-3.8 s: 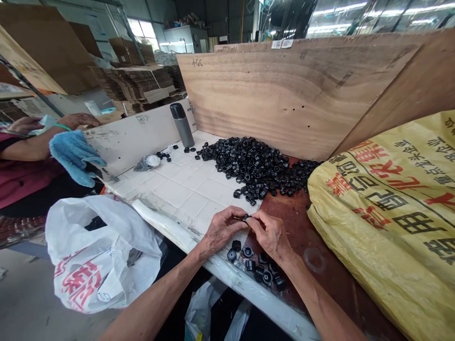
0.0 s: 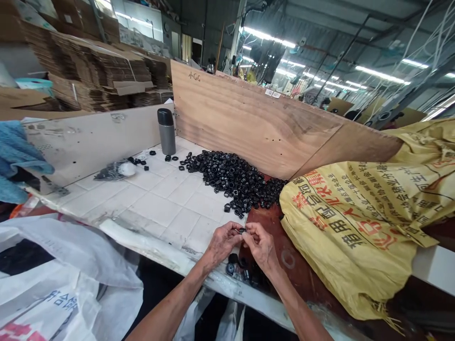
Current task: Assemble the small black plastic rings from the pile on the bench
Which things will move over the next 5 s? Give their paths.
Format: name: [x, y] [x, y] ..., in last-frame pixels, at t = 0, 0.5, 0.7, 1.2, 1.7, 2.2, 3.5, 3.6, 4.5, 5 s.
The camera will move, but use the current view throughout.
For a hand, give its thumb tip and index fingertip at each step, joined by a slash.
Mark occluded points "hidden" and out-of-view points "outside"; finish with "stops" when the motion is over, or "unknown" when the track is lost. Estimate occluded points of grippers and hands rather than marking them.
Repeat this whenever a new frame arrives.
left hand: [245, 236]/[243, 231] [243, 236]/[243, 230] [240, 237]/[245, 232] [243, 242]/[245, 238] [232, 225]/[230, 212] [235, 220]/[237, 219] [244, 221]/[241, 214] [244, 221]/[241, 216] stops
right hand: [246, 234]/[244, 232] [246, 233]/[245, 233] [246, 230]/[247, 239] [245, 227]/[245, 237] [240, 221]/[237, 218] [241, 222]/[238, 219] [243, 221]/[243, 217] [244, 221]/[243, 217] [245, 220]/[243, 222] [243, 223]/[242, 224]

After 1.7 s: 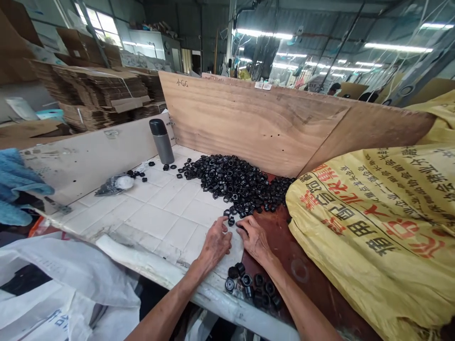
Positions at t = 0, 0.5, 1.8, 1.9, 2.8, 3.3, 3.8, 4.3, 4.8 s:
black plastic ring fitting: [238, 224] [241, 227] [240, 225] [239, 225] [239, 227] [237, 226] [235, 233] [233, 229] hidden
left hand: [232, 233]/[229, 219] [234, 228]/[237, 226] [240, 229]/[238, 221] [241, 230]/[239, 223] [240, 231]/[239, 225] [238, 231]/[237, 225] [238, 238]/[239, 233] [225, 226]/[231, 213] [226, 227]/[228, 215]
right hand: [240, 229]/[237, 225] [241, 230]/[237, 226] [242, 229]/[242, 224] [242, 228]/[242, 224] [244, 228]/[243, 230] [241, 231]/[242, 232] [240, 237]/[240, 238] [238, 235]/[230, 224] [267, 207]/[277, 198]

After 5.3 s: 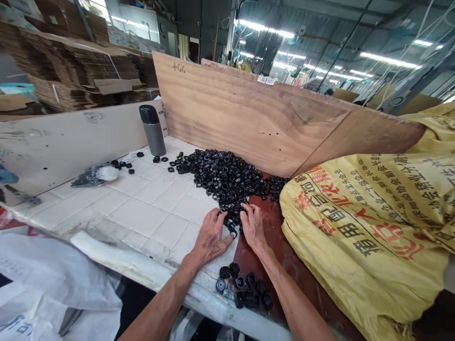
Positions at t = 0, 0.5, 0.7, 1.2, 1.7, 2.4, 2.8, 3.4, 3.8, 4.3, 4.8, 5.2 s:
bunch of assembled black fittings: [244, 286] [244, 286] [244, 286] [239, 312] outside hidden hidden hidden hidden hidden hidden hidden
black plastic ring fitting: hidden hidden hidden hidden hidden [251, 249] [248, 241] [243, 239] [243, 238] [247, 234] [248, 236] [246, 238]
left hand: [231, 233]/[229, 213] [229, 230]/[224, 240] [241, 281]/[235, 257] [242, 335]/[247, 290] outside/[210, 331] [231, 266]/[232, 257] [238, 246]/[239, 238] [236, 240]/[240, 236] [236, 241]/[240, 238] [247, 240]/[245, 234] stops
right hand: [244, 213]/[243, 205] [260, 231]/[256, 228] [264, 277]/[267, 254] [231, 330]/[236, 295] outside/[204, 335] [250, 256]/[251, 244] [249, 245]/[246, 240] [247, 242]/[243, 238] [245, 243]/[241, 237] [250, 238]/[246, 231] [253, 240]/[249, 235] [252, 239]/[246, 237]

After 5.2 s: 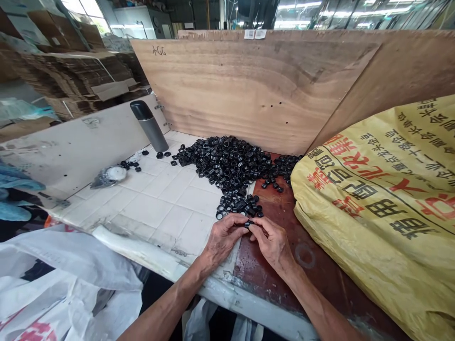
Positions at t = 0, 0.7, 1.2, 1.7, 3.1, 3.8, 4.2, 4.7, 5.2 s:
black plastic ring fitting: [248, 224] [245, 225] [248, 224] [247, 224] [245, 226] [246, 226] [246, 225] [233, 273] [235, 268]
left hand: [246, 229]/[248, 222] [247, 230]/[248, 224] [247, 228]/[247, 221] [245, 228]/[246, 221] [244, 230]/[247, 224] [244, 231]/[249, 224] [244, 231]/[247, 225] [234, 261]/[229, 264] [243, 225]/[245, 223]
right hand: [254, 225]/[249, 224] [251, 225]/[250, 230] [253, 227]/[250, 228] [251, 229]/[251, 232] [249, 229]/[247, 228] [250, 227]/[248, 230] [249, 227]/[248, 229] [259, 227]/[264, 232] [262, 222]/[258, 219]

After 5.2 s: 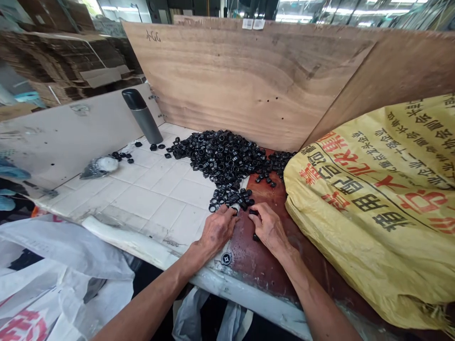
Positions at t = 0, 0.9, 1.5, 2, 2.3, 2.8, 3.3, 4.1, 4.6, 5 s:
black plastic ring fitting: [253, 212] [243, 215] [242, 216] [241, 216] [242, 216] [242, 216] [242, 216] [242, 215] [241, 216] [240, 221]
right hand: [253, 215]/[250, 212] [246, 218]/[245, 215] [247, 219]/[246, 215] [247, 220]/[243, 217] [247, 218]/[247, 212] [247, 218]/[247, 211] [247, 219]/[246, 215] [245, 220]/[247, 225] [247, 217]/[245, 215] [248, 215]/[249, 214]

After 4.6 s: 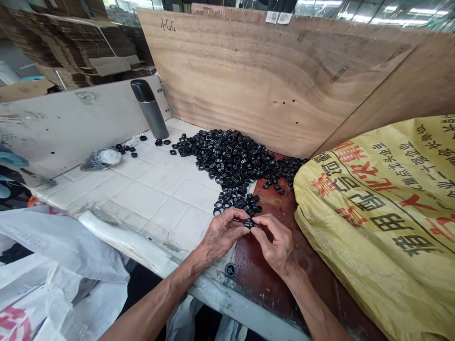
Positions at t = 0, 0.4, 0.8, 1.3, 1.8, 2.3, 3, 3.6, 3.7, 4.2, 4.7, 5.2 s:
black plastic ring fitting: [249, 223] [247, 228] [219, 266] [221, 261] stops
left hand: [250, 227]/[248, 219] [246, 233]/[255, 226] [223, 272]/[232, 266] [217, 240]/[216, 234] [219, 220]/[219, 212] [235, 222]/[244, 211] [239, 224]/[242, 215] [238, 222]/[241, 214] [238, 222]/[241, 213] [238, 222]/[241, 213] [239, 223]/[241, 215] [242, 228]/[242, 219]
right hand: [256, 226]/[254, 224] [257, 224]/[258, 222] [296, 294]/[296, 277] [234, 236]/[238, 235] [239, 226]/[237, 219] [244, 219]/[244, 214] [246, 222]/[243, 215] [246, 221]/[244, 224] [246, 222]/[243, 217] [248, 220]/[242, 219] [246, 222]/[243, 218] [248, 219]/[245, 225]

